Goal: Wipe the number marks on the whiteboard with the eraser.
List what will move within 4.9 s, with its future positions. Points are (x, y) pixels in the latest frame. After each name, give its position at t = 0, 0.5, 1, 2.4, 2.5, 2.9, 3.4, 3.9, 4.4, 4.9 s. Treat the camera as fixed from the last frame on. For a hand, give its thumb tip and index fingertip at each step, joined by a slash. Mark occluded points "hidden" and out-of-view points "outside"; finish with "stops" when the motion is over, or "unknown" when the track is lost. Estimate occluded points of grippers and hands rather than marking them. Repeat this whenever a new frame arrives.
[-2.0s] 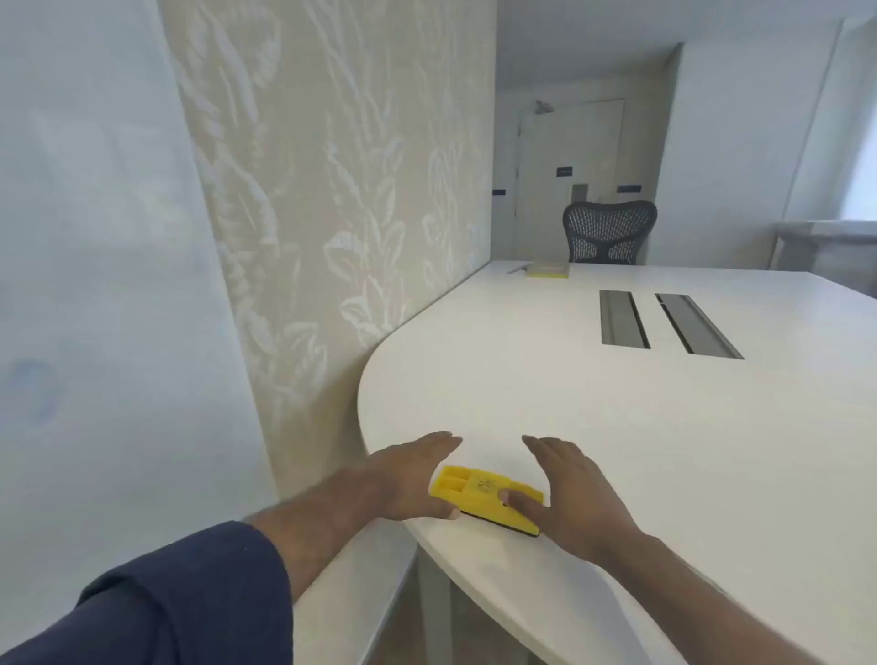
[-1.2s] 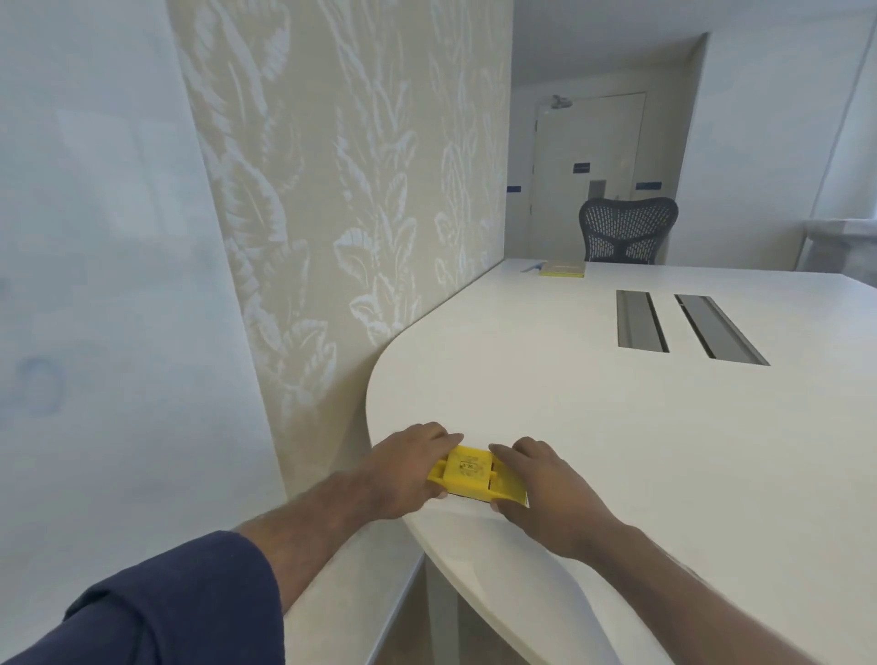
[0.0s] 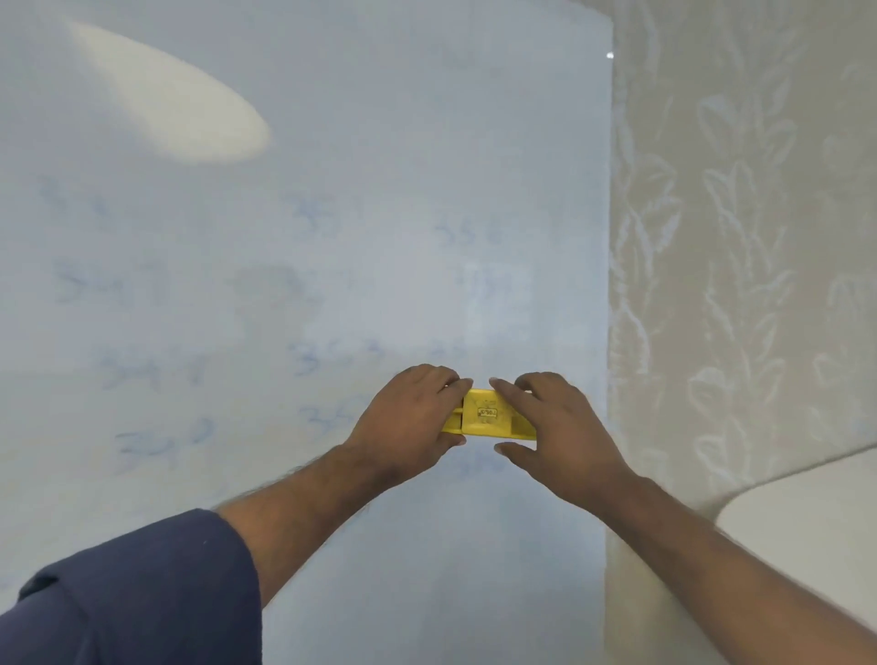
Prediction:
yellow whiteboard eraser: (486, 414) (286, 378) (57, 370) outside outside outside outside outside outside outside
left hand: (455, 446)/(458, 389) (252, 413)/(252, 350) (36, 401)/(26, 331) outside outside outside outside outside outside outside
right hand: (500, 451)/(495, 387) (281, 408)/(275, 349) (25, 401)/(48, 337) outside outside outside outside outside outside outside

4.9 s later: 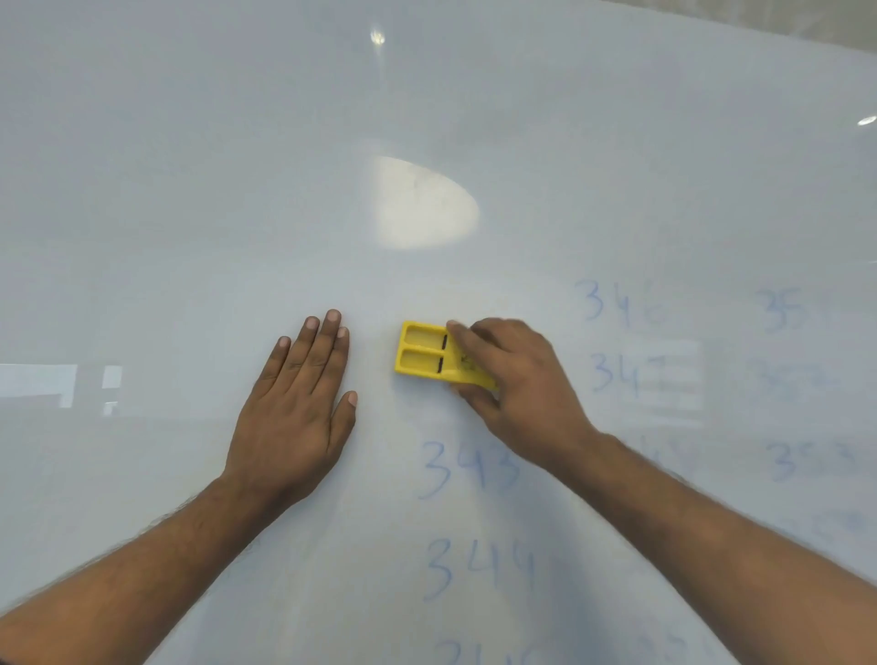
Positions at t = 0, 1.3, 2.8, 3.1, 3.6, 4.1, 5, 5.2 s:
yellow whiteboard eraser: (467, 358) (481, 499) (471, 545) (508, 576) (511, 620) outside (539, 606) (543, 663)
left hand: (343, 388)/(333, 326) (344, 433)/(334, 372) (358, 502)/(341, 438) (354, 515)/(339, 451) (353, 543)/(336, 477) (350, 567)/(335, 501) (344, 597)/(333, 526) (343, 599)/(330, 530)
right hand: (457, 388)/(455, 332) (474, 513)/(467, 463) (468, 574)/(463, 520) (508, 591)/(501, 539) (520, 628)/(504, 577) outside (547, 626)/(524, 579) outside/(530, 652)

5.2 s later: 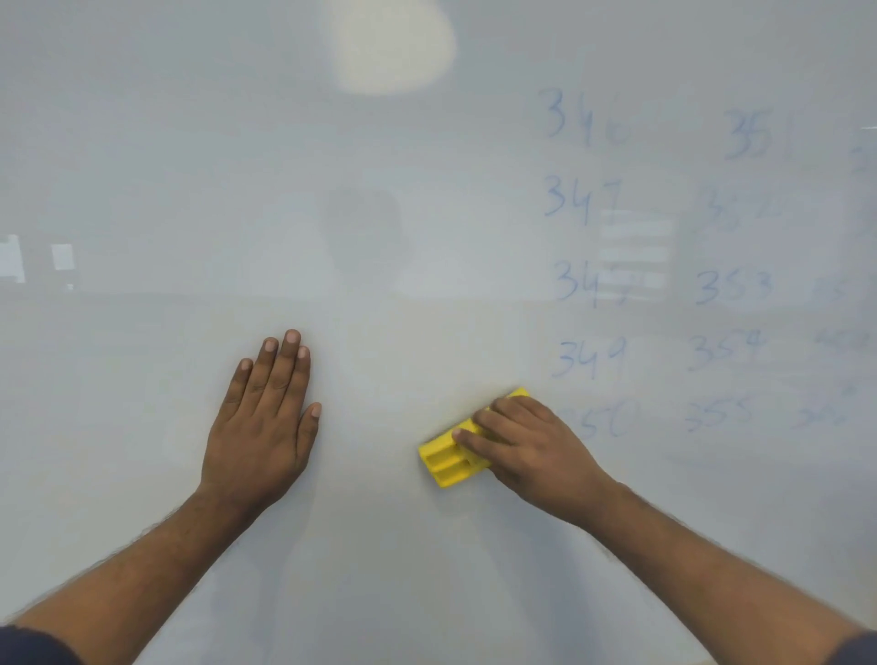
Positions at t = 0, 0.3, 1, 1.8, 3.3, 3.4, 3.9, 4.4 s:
yellow whiteboard eraser: (477, 439) (537, 431) (648, 182) (655, 150) (598, 133) (596, 162) (597, 186) (619, 188)
left hand: (307, 397)/(289, 343) (327, 378)/(315, 319) (495, 155)/(478, 86) (510, 149)/(493, 80) (503, 166)/(493, 101) (501, 167)/(489, 101) (503, 187)/(489, 122) (499, 202)/(486, 138)
right hand: (496, 444)/(467, 431) (548, 432)/(514, 423) (643, 205)/(642, 149) (655, 160)/(652, 110) (590, 154)/(597, 97) (594, 187)/(596, 136) (593, 201)/(598, 152) (611, 210)/(619, 161)

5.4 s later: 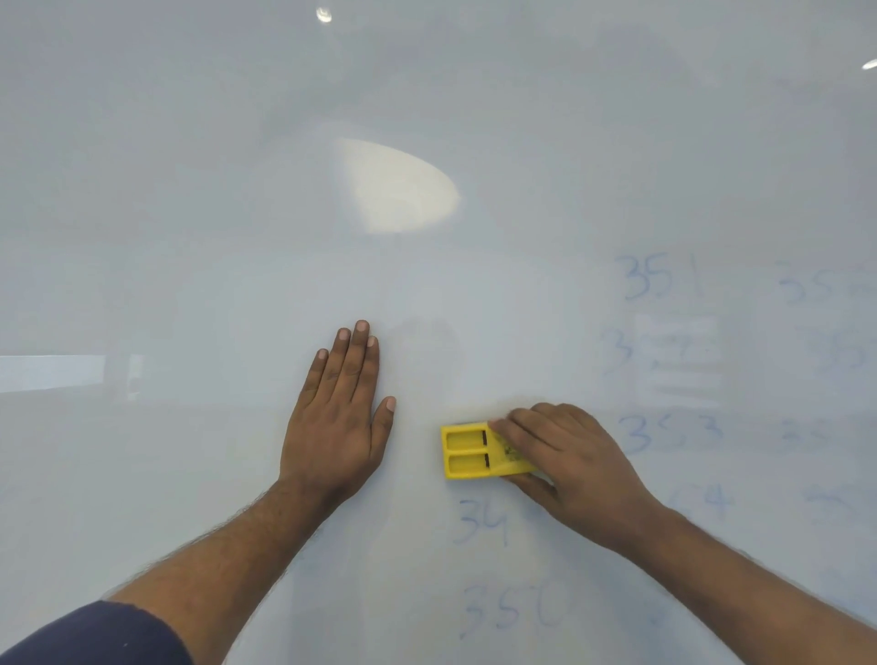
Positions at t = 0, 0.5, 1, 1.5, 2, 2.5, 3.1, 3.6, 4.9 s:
yellow whiteboard eraser: (508, 448) (502, 481) (496, 487) (486, 493) (510, 480) (534, 537) (535, 599) (516, 645) (669, 376)
left hand: (382, 394)/(363, 337) (384, 420)/(366, 361) (386, 439)/(368, 380) (387, 461)/(369, 403) (387, 483)/(369, 424) (387, 517)/(371, 456) (386, 532)/(369, 472) (386, 536)/(369, 476) (483, 404)/(468, 345)
right hand: (506, 453)/(502, 412) (501, 496)/(493, 455) (497, 508)/(492, 465) (483, 508)/(482, 465) (502, 502)/(501, 456) (537, 556)/(523, 512) (543, 619)/(519, 574) outside/(504, 629) (662, 402)/(655, 343)

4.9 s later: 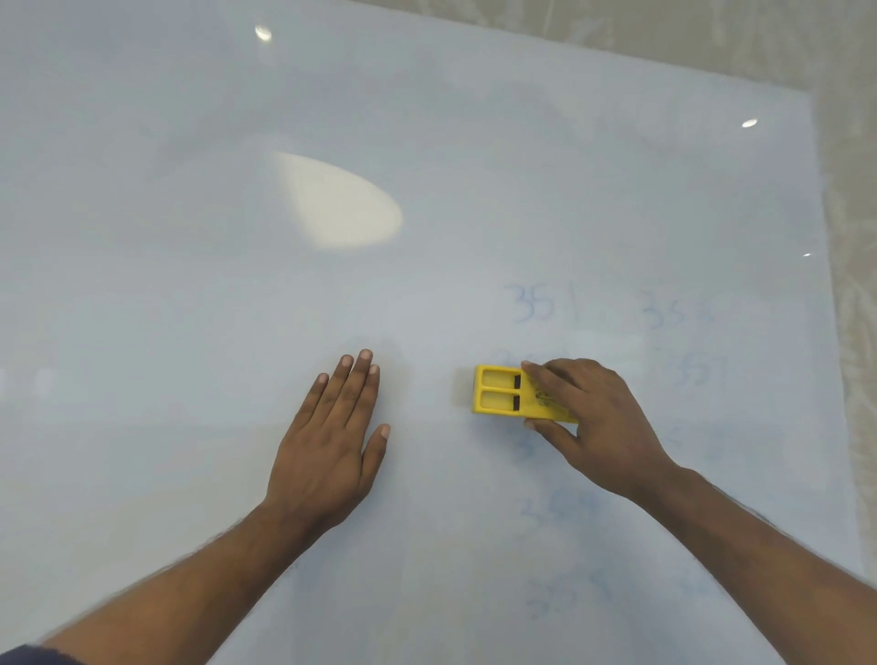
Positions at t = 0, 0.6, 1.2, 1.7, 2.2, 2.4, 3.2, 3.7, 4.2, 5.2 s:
yellow whiteboard eraser: (539, 394) (568, 343) (548, 275) (564, 331) (551, 365) (565, 331) (545, 383) (566, 404) (578, 434) (557, 537)
left hand: (377, 420)/(365, 365) (459, 335)/(440, 287) (457, 338)/(440, 289) (453, 341)/(440, 291) (446, 348)/(439, 302) (447, 361)/(438, 314) (449, 399)/(435, 351) (453, 424)/(437, 374) (454, 455)/(439, 404) (457, 503)/(440, 450)
right hand: (533, 416)/(528, 364) (570, 359)/(558, 322) (545, 292)/(538, 254) (563, 341)/(555, 299) (549, 378)/(539, 340) (561, 353)/(558, 311) (542, 401)/(540, 360) (558, 420)/(560, 381) (574, 445)/(572, 407) (561, 551)/(548, 512)

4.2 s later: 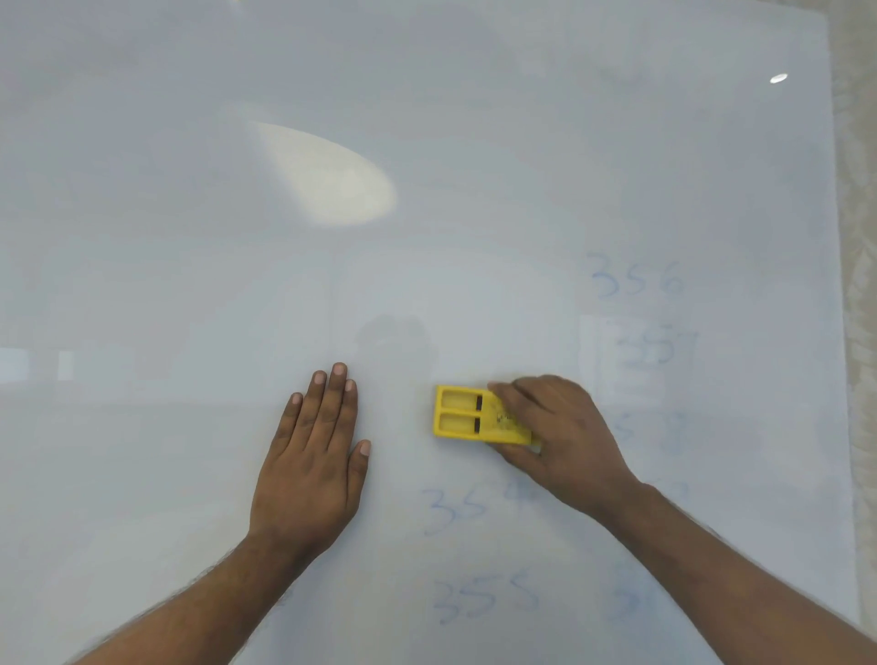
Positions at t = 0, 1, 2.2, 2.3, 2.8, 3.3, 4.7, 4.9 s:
yellow whiteboard eraser: (500, 417) (469, 534) outside outside outside (553, 534) (667, 378) (659, 339)
left hand: (356, 437)/(341, 379) (357, 491)/(341, 431) (358, 539)/(340, 481) (360, 543)/(342, 483) (364, 556)/(352, 494) (364, 556)/(352, 495) (529, 335)/(507, 279) (525, 338)/(507, 281)
right hand: (494, 430)/(497, 386) (474, 550)/(461, 506) outside/(454, 636) outside/(477, 636) outside/(464, 648) (558, 548)/(549, 502) (672, 391)/(659, 347) (662, 361)/(654, 318)

